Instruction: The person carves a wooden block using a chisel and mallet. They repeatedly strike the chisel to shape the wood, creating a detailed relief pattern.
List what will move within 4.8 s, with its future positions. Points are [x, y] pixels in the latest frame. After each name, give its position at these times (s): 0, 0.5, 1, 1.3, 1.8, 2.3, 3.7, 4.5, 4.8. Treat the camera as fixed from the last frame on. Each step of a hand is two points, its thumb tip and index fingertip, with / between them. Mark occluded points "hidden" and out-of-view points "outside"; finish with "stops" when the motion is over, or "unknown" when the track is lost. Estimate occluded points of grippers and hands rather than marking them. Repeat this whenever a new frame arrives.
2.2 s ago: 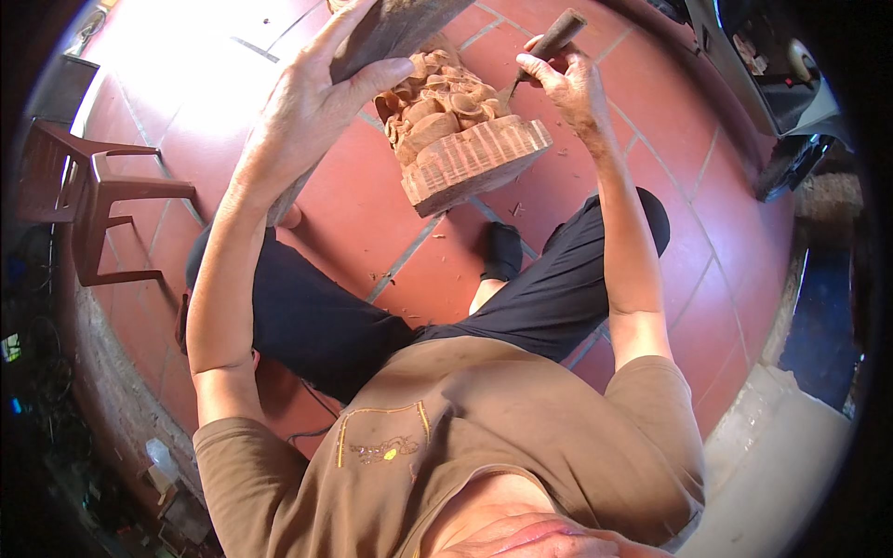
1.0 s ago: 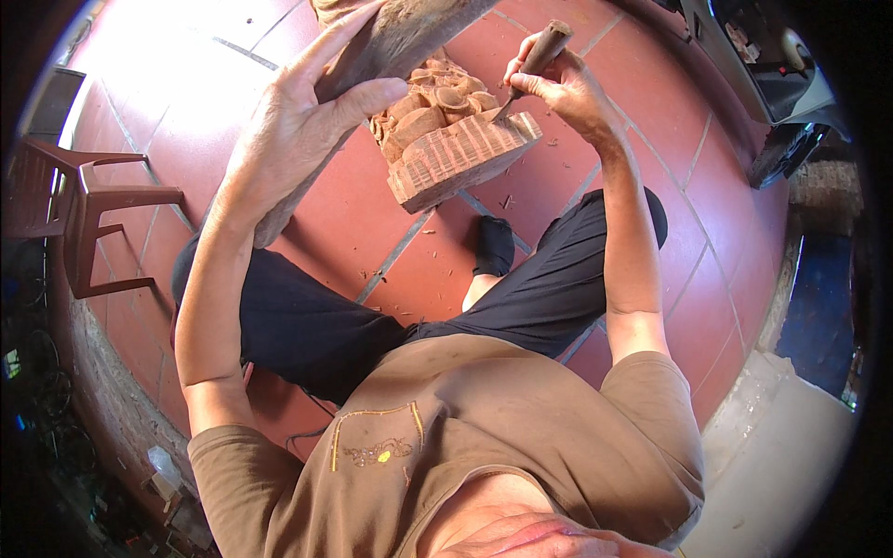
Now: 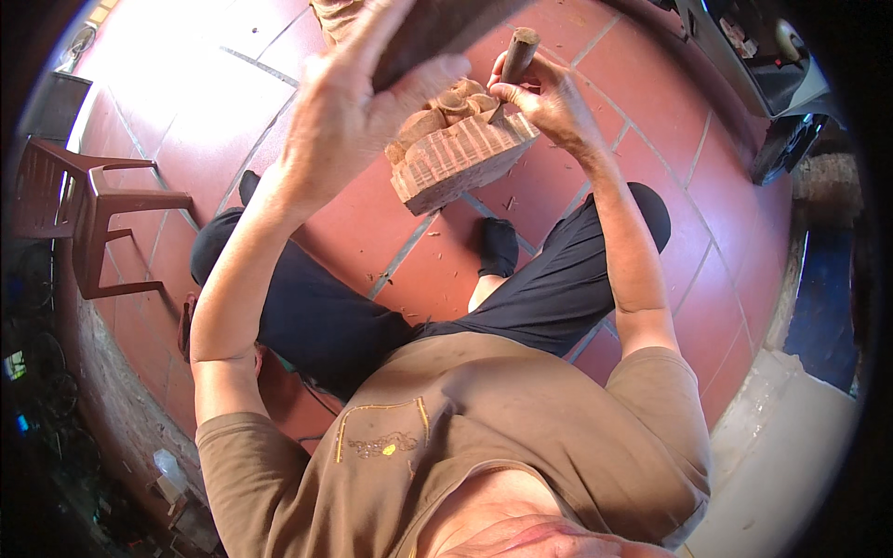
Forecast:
long wooden mallet stick: [412, 49] [382, 39] [398, 48] [429, 47] [427, 50] [399, 73] [421, 6] [348, 95] [355, 106]
wood-handled chisel: [511, 75] [523, 69] [523, 72] [516, 75] [511, 75] [542, 67] [513, 69] [541, 61] [553, 63]
left hand: [450, 73]/outside [446, 49]/outside [453, 59]/outside [473, 76]/outside [478, 77]/outside [454, 87]/[430, 33] [512, 25]/outside [381, 55]/[374, 67] [393, 71]/[381, 82]
right hand: [494, 88]/[495, 76] [502, 80]/[506, 70] [504, 83]/[507, 74] [498, 89]/[501, 77] [495, 88]/[498, 77] [525, 67]/[529, 59] [495, 78]/[498, 69] [514, 59]/[531, 59] [529, 54]/[544, 50]

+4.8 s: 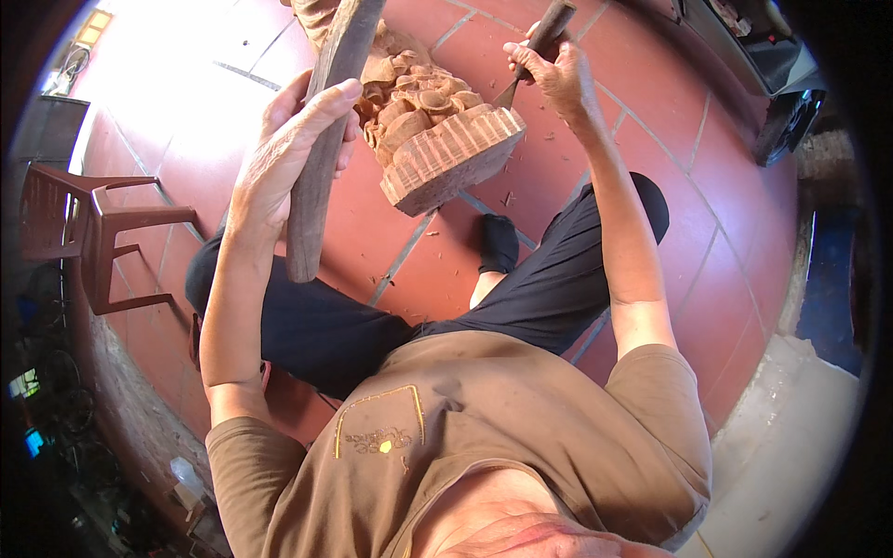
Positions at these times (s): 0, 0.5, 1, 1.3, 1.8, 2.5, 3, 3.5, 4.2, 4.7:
long wooden mallet stick: [326, 119] [335, 127] [349, 125] [347, 127] [351, 128] [357, 129] [444, 25] [421, 50] [438, 48] [474, 50]
wood-handled chisel: [532, 53] [531, 68] [555, 81] [552, 81] [553, 82] [556, 84] [540, 81] [538, 76] [535, 72] [525, 70]
left hand: [356, 81]/[351, 92] [378, 94]/[367, 94] [395, 89]/[382, 79] [397, 100]/[385, 90] [402, 103]/[386, 94] [412, 111]/[392, 93] [543, 42]/outside [573, 29]/outside [616, 20]/outside [528, 48]/outside
right hand: [506, 47]/[522, 41] [507, 69]/[523, 56] [529, 84]/[546, 71] [530, 83]/[546, 68] [532, 85]/[547, 69] [533, 88]/[550, 72] [516, 88]/[530, 77] [515, 82]/[526, 79] [514, 77]/[527, 71] [502, 78]/[518, 77]

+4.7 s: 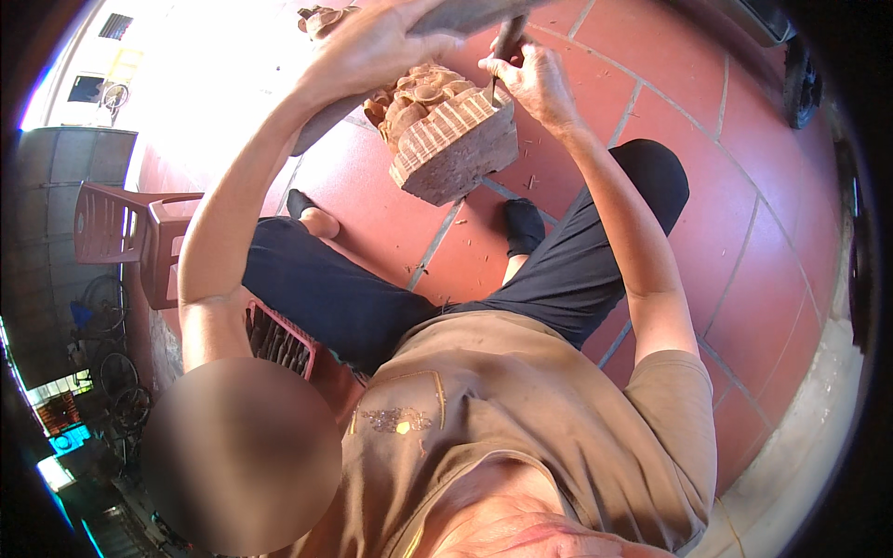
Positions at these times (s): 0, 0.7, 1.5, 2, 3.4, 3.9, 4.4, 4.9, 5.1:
long wooden mallet stick: [419, 39] [384, 50] [386, 163] [372, 160] [372, 157] [399, 154] [410, 153] [389, 161] [385, 161]
wood-handled chisel: [502, 50] [525, 35] [494, 49] [477, 58] [488, 62] [479, 70] [474, 73] [533, 44] [529, 37]
left hand: [457, 24]/outside [423, 35]/outside [403, 162]/[400, 165] [393, 164]/[385, 159] [396, 168]/[384, 154] [427, 172]/[400, 158] [434, 169]/[404, 152] [411, 172]/[399, 159] [408, 172]/[397, 159]
right hand: [482, 61]/[499, 58] [502, 39]/[512, 37] [473, 61]/[487, 55] [458, 76]/[466, 51] [475, 78]/[476, 63] [466, 87]/[466, 65] [462, 92]/[460, 71] [531, 32]/[530, 25] [533, 32]/[530, 22]

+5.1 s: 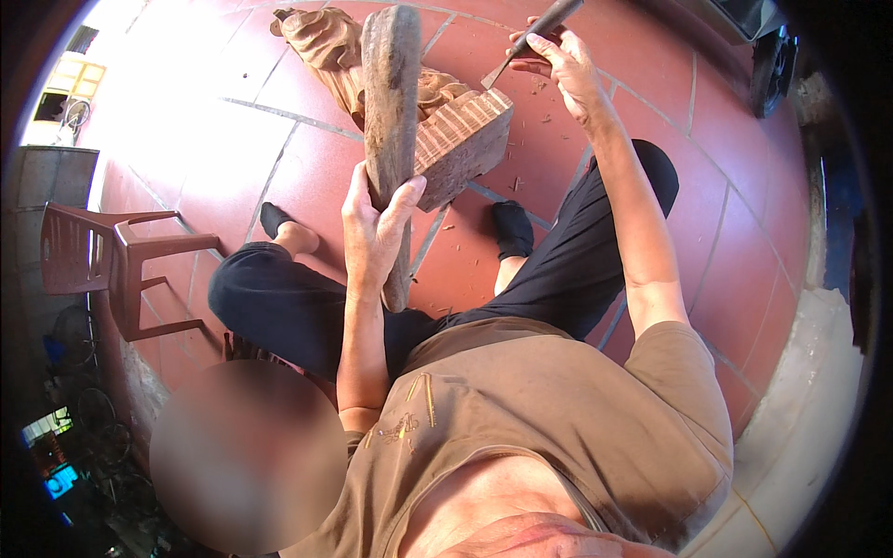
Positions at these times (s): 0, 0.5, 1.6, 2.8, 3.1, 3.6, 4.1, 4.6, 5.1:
long wooden mallet stick: [389, 167] hidden [390, 163] [378, 165] [370, 165] [410, 157] [406, 159] [397, 155] [418, 163]
wood-handled chisel: [527, 40] [526, 44] [489, 61] [476, 69] [480, 63] [474, 63] [468, 71] [486, 67] [482, 66]
right hand: [533, 36]/[527, 26] [500, 50]/[517, 33] [473, 78]/[480, 48] [471, 86]/[469, 69] [471, 82]/[471, 65] [463, 89]/[465, 65] [462, 91]/[467, 68] [475, 87]/[476, 69] [468, 91]/[474, 63]

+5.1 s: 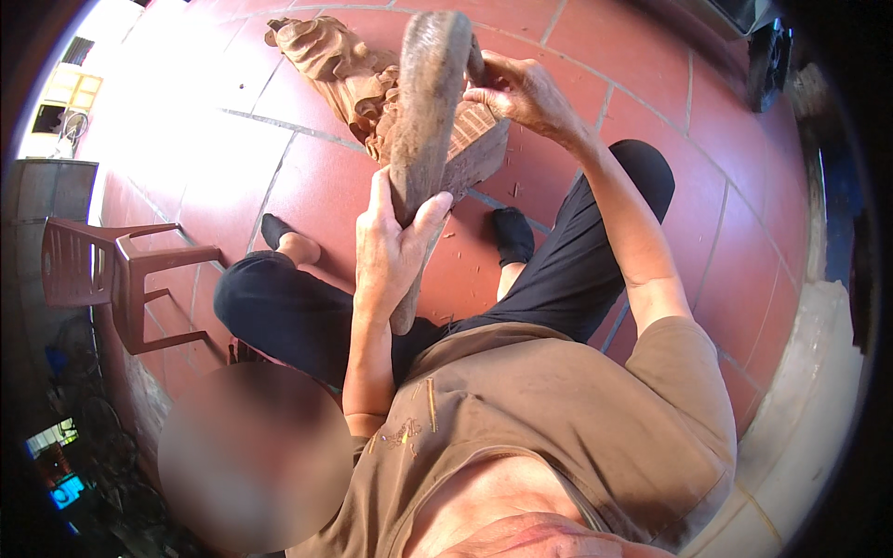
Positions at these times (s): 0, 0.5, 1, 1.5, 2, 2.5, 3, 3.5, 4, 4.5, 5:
long wooden mallet stick: [416, 176] [392, 174] [349, 219] [335, 119] [381, 88] [383, 61] [382, 50] [395, 23] [406, 31] [402, 57] [422, 21]
wood-handled chisel: [477, 73] [486, 69] [483, 48] [497, 44] [497, 49] [492, 49] [492, 49] [498, 50] [496, 49] [512, 47] [512, 51]
left hand: [441, 191]/[410, 170] [421, 187]/[394, 171] [367, 216]/[364, 211] [359, 109]/[348, 110] [422, 70]/[398, 58] [440, 53]/[407, 39] [438, 40]/[412, 26] outside [464, 29]/[437, 8] [459, 48]/[430, 31] outside
right hand: [464, 98]/[470, 70] [472, 93]/[477, 69] [470, 68]/[476, 55] [480, 57]/[489, 47] [485, 62]/[491, 54] [483, 63]/[490, 54] [481, 60]/[490, 53] [487, 62]/[495, 52] [485, 63]/[491, 53] [495, 57]/[503, 52] [498, 64]/[506, 58]

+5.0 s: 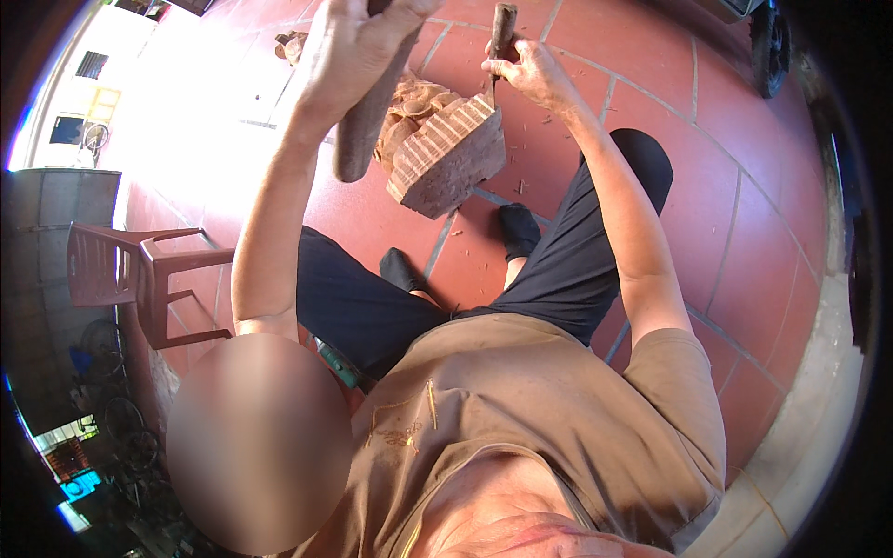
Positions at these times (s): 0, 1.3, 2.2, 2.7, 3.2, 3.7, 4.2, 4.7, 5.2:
long wooden mallet stick: [388, 35] [366, 55] [350, 90] [360, 123] [365, 138] [339, 137] [343, 131] [359, 139] [359, 141]
wood-handled chisel: [498, 52] [494, 52] [478, 66] [502, 48] [475, 58] [459, 62] [452, 66] [486, 50] [474, 62]
left hand: [442, 2]/outside [427, 20]/[401, 10] [402, 64]/[372, 44] [383, 112]/[368, 104] [376, 133]/[375, 127] [350, 129]/[348, 123] [366, 125]/[350, 118] [379, 131]/[370, 127] [377, 137]/[364, 120]
right hand: [485, 65]/[493, 58] [480, 66]/[489, 61] [470, 84]/[473, 65] [484, 64]/[496, 51] [464, 72]/[475, 60] [453, 80]/[458, 60] [445, 87]/[444, 59] [468, 67]/[480, 51] [464, 78]/[472, 66]

